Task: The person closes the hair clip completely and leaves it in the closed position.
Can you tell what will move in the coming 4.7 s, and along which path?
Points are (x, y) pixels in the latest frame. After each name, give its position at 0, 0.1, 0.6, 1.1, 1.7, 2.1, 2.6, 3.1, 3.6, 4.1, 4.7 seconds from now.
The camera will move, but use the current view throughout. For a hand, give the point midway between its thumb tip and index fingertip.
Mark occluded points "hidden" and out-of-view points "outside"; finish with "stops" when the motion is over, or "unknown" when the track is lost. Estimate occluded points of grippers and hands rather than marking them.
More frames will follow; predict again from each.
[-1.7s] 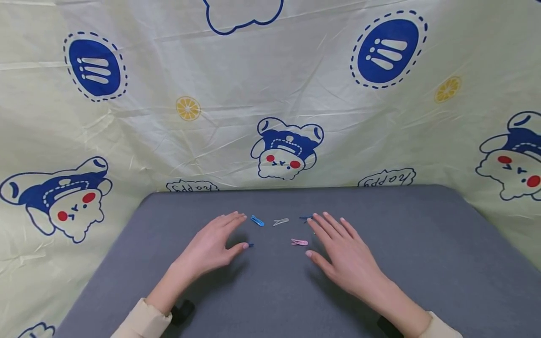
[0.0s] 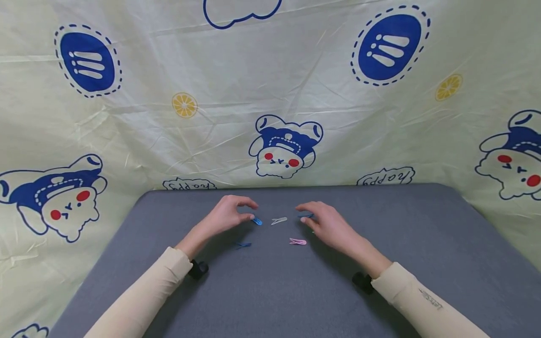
white snap hair clip: (280, 221) (280, 221) (280, 221) (280, 221) (278, 221) (279, 222) (280, 220) (279, 217) (282, 210) (284, 205) (287, 206)
left hand: (266, 212) (267, 211) (275, 213) (279, 216) (280, 218) (279, 218) (279, 217) (279, 213) (279, 208) stops
right hand: (307, 214) (305, 214) (297, 212) (294, 215) (291, 217) (292, 218) (292, 216) (292, 214) (294, 207) (297, 203) (301, 205)

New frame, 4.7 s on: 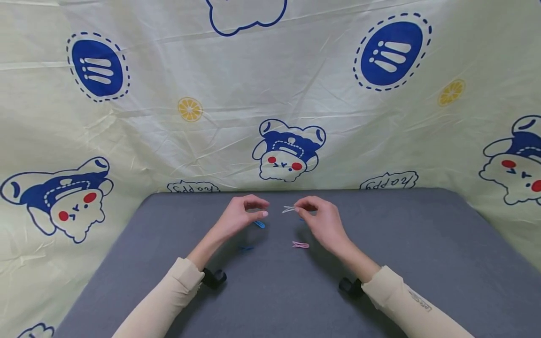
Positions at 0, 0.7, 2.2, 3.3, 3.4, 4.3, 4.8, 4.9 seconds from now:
white snap hair clip: (290, 208) (292, 219) (293, 241) (291, 244) (291, 244) (290, 250) (290, 245) (290, 245)
left hand: (278, 209) (281, 220) (296, 242) (296, 246) stops
right hand: (304, 208) (307, 219) (308, 242) (306, 244) (306, 244) (305, 249) (307, 242) (306, 242)

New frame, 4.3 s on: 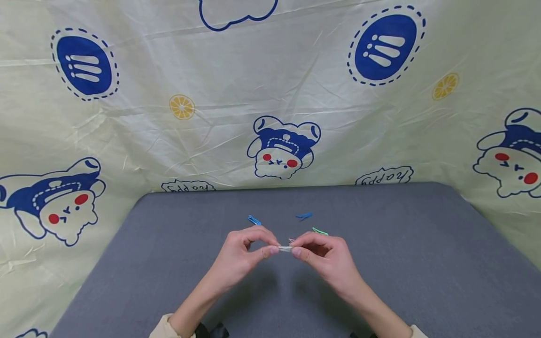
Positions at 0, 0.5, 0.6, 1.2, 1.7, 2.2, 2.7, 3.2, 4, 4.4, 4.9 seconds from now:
white snap hair clip: (286, 249) (285, 244) (286, 243) (285, 245) (283, 248) (275, 257) (271, 260) (266, 264) (266, 268) stops
left hand: (290, 247) (291, 246) (291, 246) (287, 247) (285, 248) (278, 258) (275, 261) (270, 263) (267, 268) (265, 270) (255, 261)
right hand: (301, 247) (302, 240) (302, 240) (297, 245) (294, 249) (288, 259) (286, 261) (282, 264) (281, 268) (281, 268) (280, 261)

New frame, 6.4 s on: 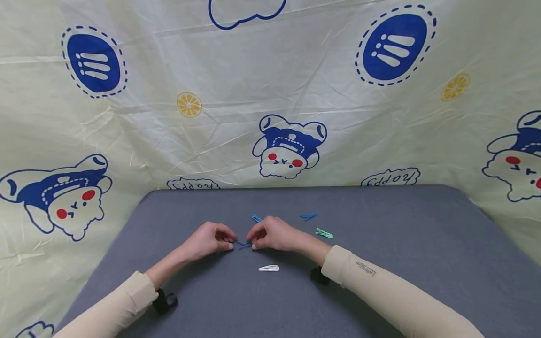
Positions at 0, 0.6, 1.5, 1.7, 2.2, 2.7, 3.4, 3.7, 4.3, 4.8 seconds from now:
blue snap hair clip: (244, 245) (243, 245) (251, 239) (254, 236) (263, 230) (272, 227) (292, 232) (294, 239) (296, 252) (294, 256)
left hand: (245, 241) (245, 242) (248, 239) (251, 237) (259, 231) (268, 229) (281, 235) (283, 241) (293, 250) (299, 256)
right hand: (260, 242) (259, 243) (267, 237) (270, 236) (277, 230) (285, 228) (304, 233) (307, 238) (308, 249) (307, 253)

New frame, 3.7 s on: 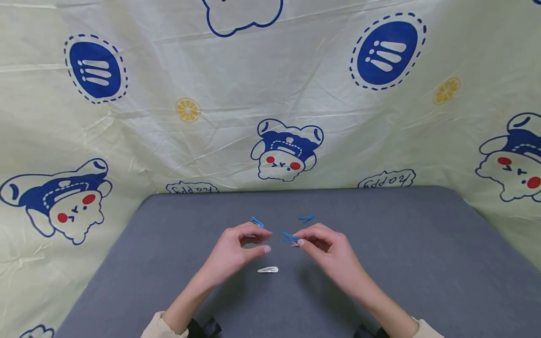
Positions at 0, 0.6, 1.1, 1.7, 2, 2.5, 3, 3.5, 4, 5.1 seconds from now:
blue snap hair clip: (291, 238) (292, 251) (291, 255) stops
left hand: (281, 242) (290, 251) (297, 256) stops
right hand: (304, 239) (306, 249) (305, 254) (303, 254) (304, 256) (304, 257) (304, 258) (307, 253) (307, 252) (303, 260)

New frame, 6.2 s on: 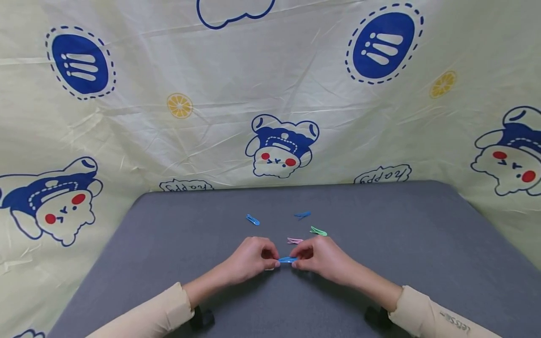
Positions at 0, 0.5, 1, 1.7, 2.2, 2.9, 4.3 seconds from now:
left hand: (289, 261) (291, 264) (292, 265) (291, 265) (291, 264) (288, 247) (292, 240)
right hand: (300, 261) (303, 263) (304, 264) (304, 264) (306, 263) (309, 255) (310, 239)

